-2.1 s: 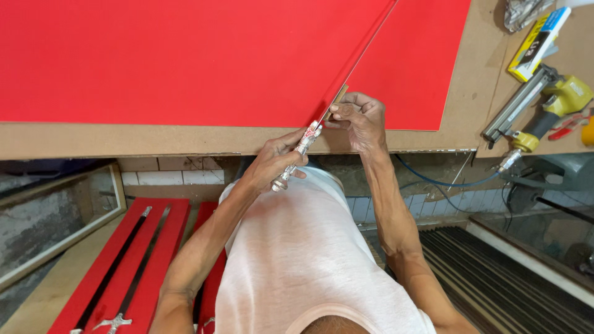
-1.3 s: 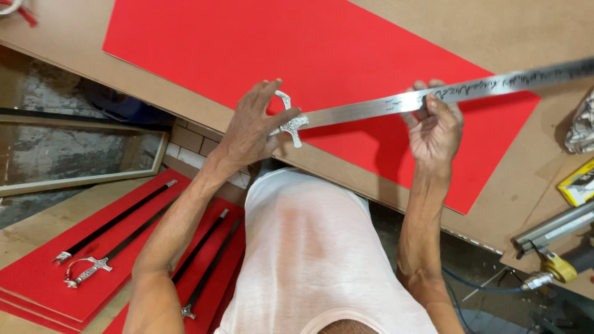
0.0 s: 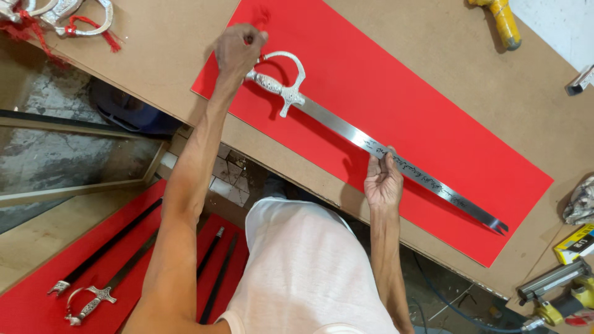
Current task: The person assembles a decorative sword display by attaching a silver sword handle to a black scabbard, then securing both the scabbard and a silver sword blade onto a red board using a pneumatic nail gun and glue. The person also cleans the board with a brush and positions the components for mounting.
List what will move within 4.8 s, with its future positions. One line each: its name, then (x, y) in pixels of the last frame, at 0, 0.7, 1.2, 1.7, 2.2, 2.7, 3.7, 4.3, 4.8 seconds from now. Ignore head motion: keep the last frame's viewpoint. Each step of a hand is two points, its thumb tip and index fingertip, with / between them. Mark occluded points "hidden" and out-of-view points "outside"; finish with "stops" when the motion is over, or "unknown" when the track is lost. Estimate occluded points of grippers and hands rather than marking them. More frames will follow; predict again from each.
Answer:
silver sword with engraved blade: (373, 147) (370, 150) (360, 151) (354, 148) (356, 153) (362, 148) (353, 156) (354, 155) (376, 166)
left hand: (266, 30)/(260, 35) (304, 125)/(316, 107) (295, 123)/(305, 115) (296, 117)/(308, 107) (302, 114)/(309, 109) (316, 124)/(326, 108) (311, 128)/(313, 116) (312, 128)/(320, 114) (307, 126)/(313, 114)
right hand: (391, 153)/(389, 149) (366, 155)/(362, 153) (475, 229)/(497, 217) (461, 230)/(476, 219) (464, 233)/(477, 223) (472, 220)/(480, 216) (466, 240)/(484, 230) (475, 233)/(482, 227) (471, 238)/(493, 228)

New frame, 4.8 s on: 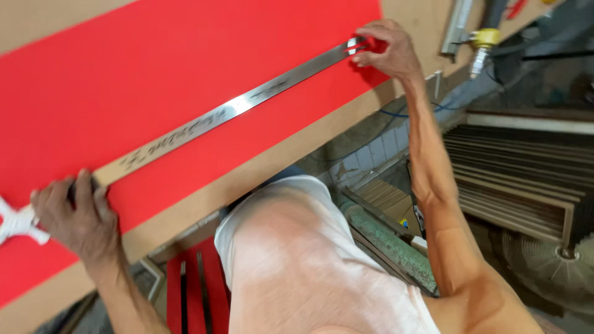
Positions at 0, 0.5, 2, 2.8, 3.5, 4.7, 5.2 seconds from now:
silver sword with engraved blade: (206, 122) (181, 136) (227, 158) (227, 148) (161, 168) (157, 153) (155, 154)
large red board: (190, 107) (190, 107) (220, 126) (219, 116) (178, 141) (172, 145) (172, 143)
yellow pneumatic nail gun: (478, 20) (480, 6) (300, 243) (292, 215) (249, 210) (189, 240) (188, 240)
small wooden block: hidden hidden hidden hidden (92, 217) (80, 219) (80, 219)
left hand: (100, 189)/(86, 175) (107, 186)/(67, 173) (150, 154)/(107, 137) (176, 238)/(148, 203) (99, 283)/(74, 214) (91, 305)/(72, 224) (97, 302)/(64, 232)
right hand: (354, 60)/(360, 28) (468, 11)/(489, 1) (296, 235)/(295, 232) (291, 210)/(291, 192) (254, 218)/(244, 196) (199, 239)/(192, 229) (193, 239)/(181, 222)

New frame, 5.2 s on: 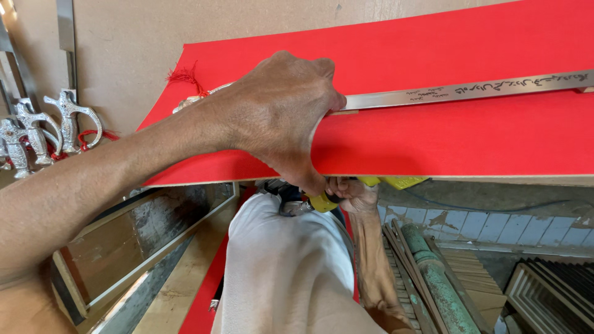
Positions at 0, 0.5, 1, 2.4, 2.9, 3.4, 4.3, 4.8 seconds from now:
silver sword with engraved blade: (455, 92) (456, 91) (464, 107) (397, 125) (399, 122) (388, 117) (405, 123) (416, 126)
large red board: (427, 93) (428, 93) (450, 109) (417, 81) (426, 86) (398, 78) (397, 95) (397, 95)
yellow pneumatic nail gun: (357, 188) (335, 191) (450, 219) (587, 246) outside outside outside outside
small wooden block: (342, 112) (343, 113) hidden (300, 109) (304, 109) (307, 118) (312, 135) (312, 135)
left hand: (310, 190)/(314, 116) (313, 191)/(321, 114) (297, 197)/(325, 121) (442, 170)/(461, 121) (459, 142)/(458, 120) (456, 133)/(459, 110) (482, 126)/(490, 103) (490, 128)/(499, 102)
right hand: (344, 190)/(343, 169) (335, 187)/(338, 173) (439, 217)/(445, 210) (584, 251)/outside (593, 238)/outside outside outside outside

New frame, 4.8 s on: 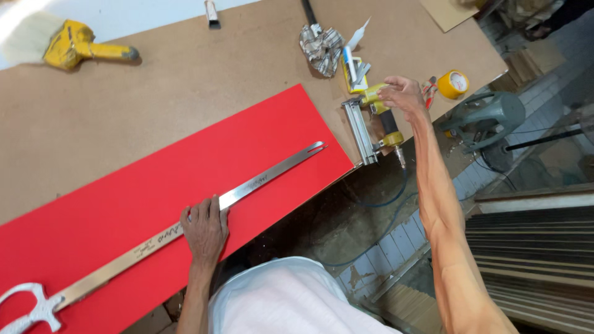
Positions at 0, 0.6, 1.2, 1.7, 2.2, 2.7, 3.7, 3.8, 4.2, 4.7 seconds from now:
silver sword with engraved blade: (175, 232) (171, 234) (169, 235) (174, 233) (171, 235) (167, 223) (139, 229) (146, 226) (145, 229) (139, 237)
white glue bottle: (356, 37) (352, 40) (362, 70) (373, 101) (335, 130) (247, 215) (195, 266) (203, 258) (195, 261) (163, 269)
left hand: (228, 203)/(215, 189) (227, 214)/(211, 200) (223, 214)/(207, 207) (232, 208)/(214, 196) (171, 249)/(150, 238) (165, 233)/(154, 222) (73, 314)/(24, 290) (74, 309)/(31, 290) (77, 311)/(32, 294) (82, 308)/(35, 293)
right hand: (373, 84)/(377, 71) (372, 62)/(379, 45) (352, 73)/(357, 63) (378, 107)/(379, 95) (335, 131)/(339, 121) (260, 221)/(247, 201) (211, 273)/(211, 252) (218, 266)/(218, 244) (211, 270)/(209, 248) (182, 272)/(179, 257)

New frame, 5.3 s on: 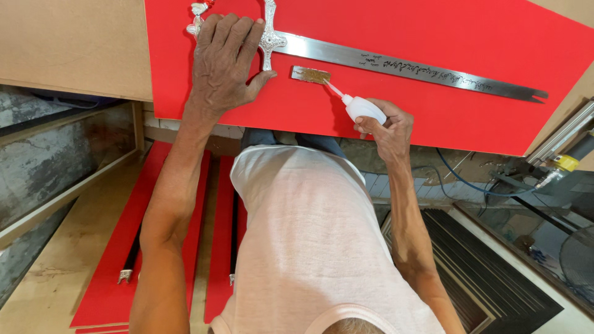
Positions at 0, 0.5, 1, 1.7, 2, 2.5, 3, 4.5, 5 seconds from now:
silver sword with engraved blade: (369, 61) (369, 61) (369, 61) (369, 61) (369, 61) (369, 61) (386, 64) (353, 76) (354, 76)
white glue bottle: (364, 110) (367, 111) (346, 103) (373, 113) (431, 121) outside hidden hidden hidden
left hand: (269, 78)/(254, 28) (271, 79)/(255, 25) (271, 76)/(255, 25) (272, 76)/(255, 25) (263, 72)/(246, 27) (237, 64)/(220, 18) (236, 65)/(222, 15) (244, 87)/(231, 41) (243, 87)/(229, 41)
right hand: (360, 117)/(363, 102) (362, 117)/(366, 102) (341, 112)/(345, 96) (372, 125)/(372, 105) (424, 132)/(435, 109) outside (467, 85)/(500, 67) (409, 100)/(423, 82) (408, 101)/(423, 81)

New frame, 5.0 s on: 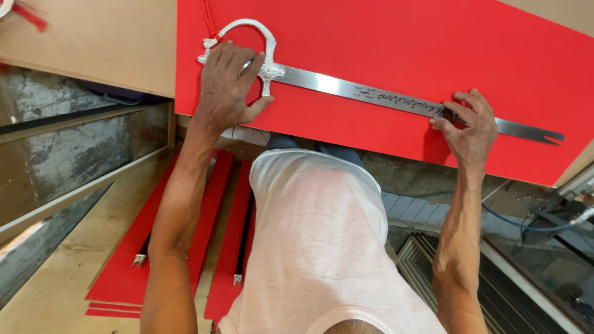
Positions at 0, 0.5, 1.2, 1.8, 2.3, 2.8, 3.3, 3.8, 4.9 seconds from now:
silver sword with engraved blade: (376, 96) (368, 102) (369, 105) (374, 103) (374, 105) (368, 110) (354, 114) (351, 113) (360, 113)
left hand: (268, 99)/(258, 59) (260, 103)/(249, 67) (264, 104)/(249, 68) (274, 108)/(261, 61) (335, 136)/(325, 93) (329, 136)/(317, 100) (329, 155)/(316, 100) (317, 148)/(311, 100) (324, 135)/(319, 99)
right hand: (430, 123)/(447, 105) (424, 128)/(437, 110) (424, 130)/(436, 112) (428, 128)/(441, 112) (426, 130)/(439, 113) (417, 137)/(440, 111) (488, 157)/(517, 135) (489, 155)/(507, 137) (497, 159)/(515, 137)

